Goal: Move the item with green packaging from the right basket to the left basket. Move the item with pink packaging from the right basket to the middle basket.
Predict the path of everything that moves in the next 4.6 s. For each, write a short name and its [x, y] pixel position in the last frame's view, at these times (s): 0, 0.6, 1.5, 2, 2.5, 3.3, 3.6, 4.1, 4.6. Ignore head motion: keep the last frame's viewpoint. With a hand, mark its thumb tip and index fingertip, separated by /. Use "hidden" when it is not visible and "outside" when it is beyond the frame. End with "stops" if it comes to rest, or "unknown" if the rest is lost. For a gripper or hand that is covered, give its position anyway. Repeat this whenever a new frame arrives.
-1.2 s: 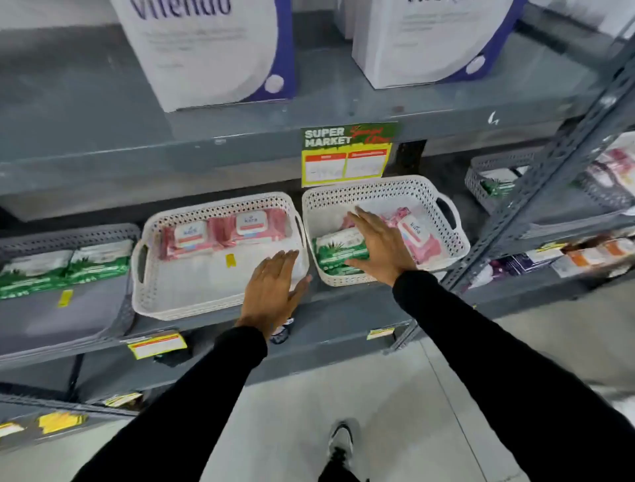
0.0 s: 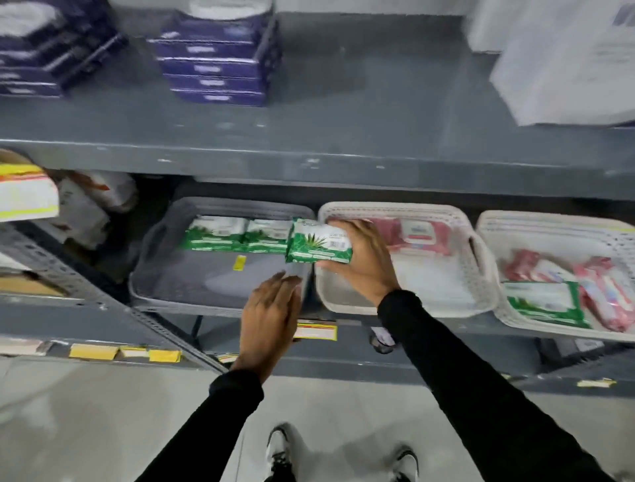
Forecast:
green wipes pack: [319, 242] [256, 254] [272, 254] stops
green wipes pack: [544, 302] [544, 302] [518, 298] [452, 238] [213, 239] [199, 254] stops
pink wipes pack: [538, 270] [538, 270] [538, 270] [538, 270] [538, 270] [538, 270] [538, 270] [555, 261] [413, 256]
left hand: [292, 290]/[295, 283] [253, 297]/[256, 289] [467, 314]/[456, 311] [366, 284]/[361, 269] [240, 290]/[241, 282] [392, 291]/[387, 278] [486, 313]/[470, 298] [474, 310]/[467, 302] [420, 307]/[416, 304]
right hand: [319, 264]/[332, 227] [269, 268]/[274, 231] [533, 314]/[523, 273] [445, 262]/[460, 219] [211, 259]/[211, 221] [395, 243]/[404, 211] [526, 278]/[549, 248] [541, 275]/[555, 247] [434, 272]/[410, 243]

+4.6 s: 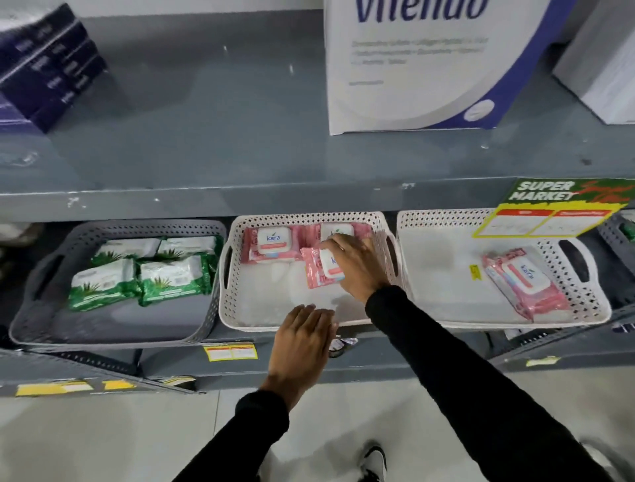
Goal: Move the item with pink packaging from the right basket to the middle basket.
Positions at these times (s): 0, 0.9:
pink wipes pack: [327, 264] [344, 265]
pink wipes pack: [525, 282] [513, 272]
right hand: [353, 278]/[326, 250] [507, 292]/[532, 263]

